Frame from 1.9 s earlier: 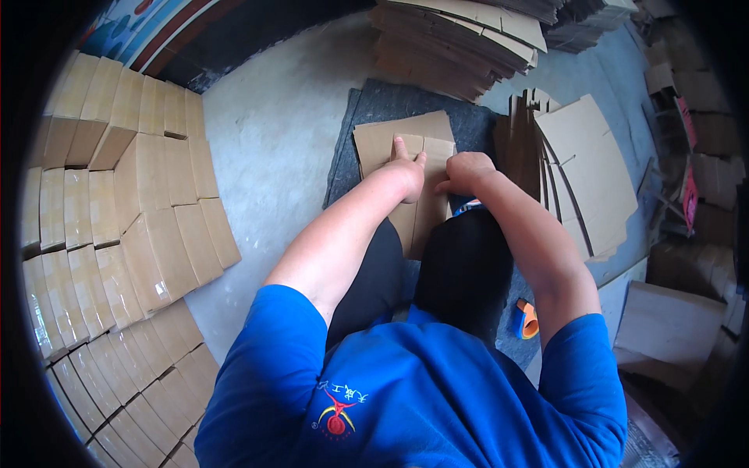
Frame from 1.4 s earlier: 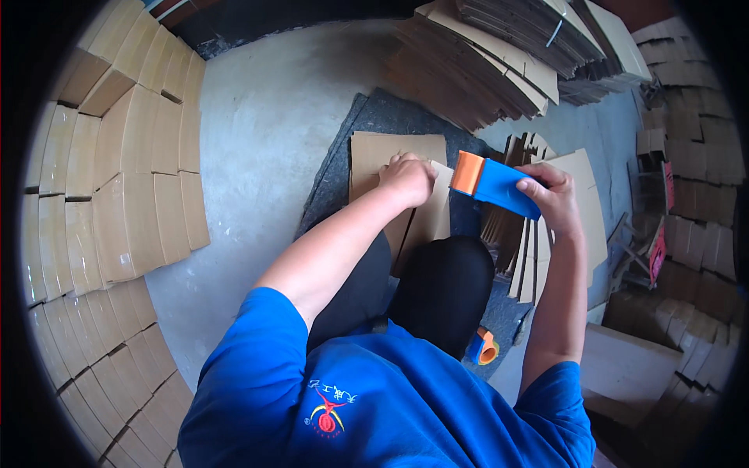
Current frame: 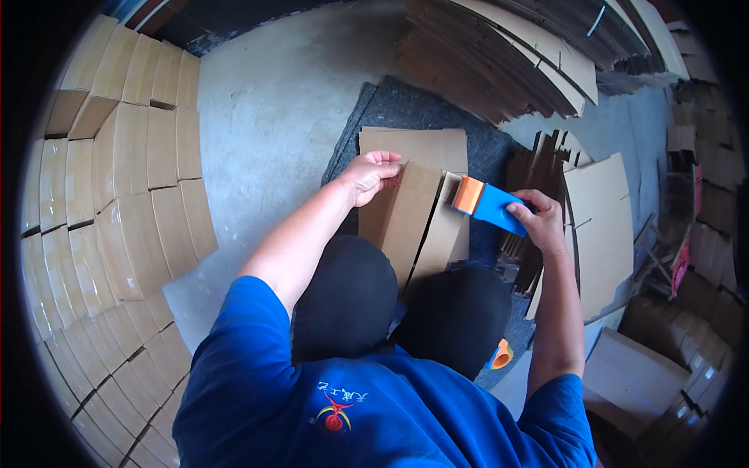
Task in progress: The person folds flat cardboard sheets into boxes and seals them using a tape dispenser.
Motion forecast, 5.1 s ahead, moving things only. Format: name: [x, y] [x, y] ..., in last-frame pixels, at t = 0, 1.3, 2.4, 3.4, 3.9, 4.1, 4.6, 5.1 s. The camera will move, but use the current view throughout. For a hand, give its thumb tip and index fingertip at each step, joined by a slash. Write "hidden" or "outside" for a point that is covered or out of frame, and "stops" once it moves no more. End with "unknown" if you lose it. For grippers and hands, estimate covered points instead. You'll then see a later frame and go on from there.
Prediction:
blue and orange tape dispenser: [490, 205] [531, 224] [480, 212] [512, 300] [480, 305] [479, 289] [472, 278] [471, 280]
left hand: [399, 166]/[401, 158] [453, 176]/[441, 169] [350, 158]/[352, 167] [444, 292]/[481, 303] [369, 255]/[369, 252] [355, 234]/[352, 236] [377, 234]/[377, 230] [427, 290]/[427, 252]
right hand: [508, 207]/[513, 198] [537, 221]/[547, 223] [491, 214]/[494, 210] [546, 296]/[539, 296] [492, 304]/[500, 301] [491, 287]/[500, 286] [479, 280]/[492, 274] [477, 281]/[489, 275]

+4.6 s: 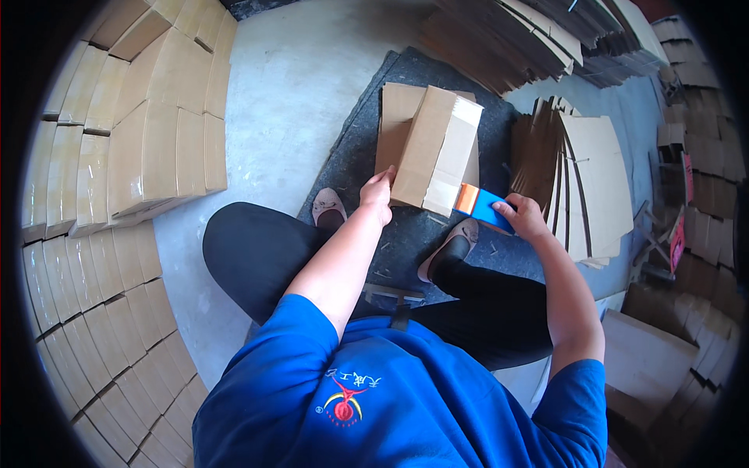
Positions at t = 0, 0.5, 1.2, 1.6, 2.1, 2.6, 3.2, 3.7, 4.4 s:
blue and orange tape dispenser: [486, 207] [485, 206] [509, 220] [462, 205] [452, 219] [416, 240] [529, 207] [517, 199] [477, 165]
left hand: [394, 163]/[392, 168] [446, 203]/[446, 164] unknown
right hand: [493, 205]/[504, 207] [492, 202]/[502, 205] [515, 219]/[528, 219] [463, 206]/[472, 202] [434, 217]/[446, 207] [412, 235]/[432, 227] [529, 203]/[533, 192] [539, 209]/[539, 194] [489, 158]/[498, 158]

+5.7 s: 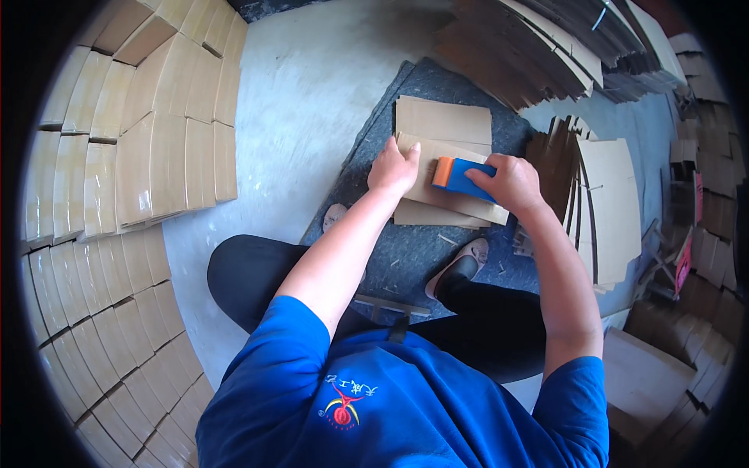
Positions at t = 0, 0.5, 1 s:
blue and orange tape dispenser: [467, 178] [510, 193] [529, 200]
left hand: [413, 144]/[388, 139] [412, 140]/[388, 146] [432, 150]/[420, 122]
right hand: [471, 175]/[489, 175] [517, 192]/[536, 196] [534, 200]/[545, 201]

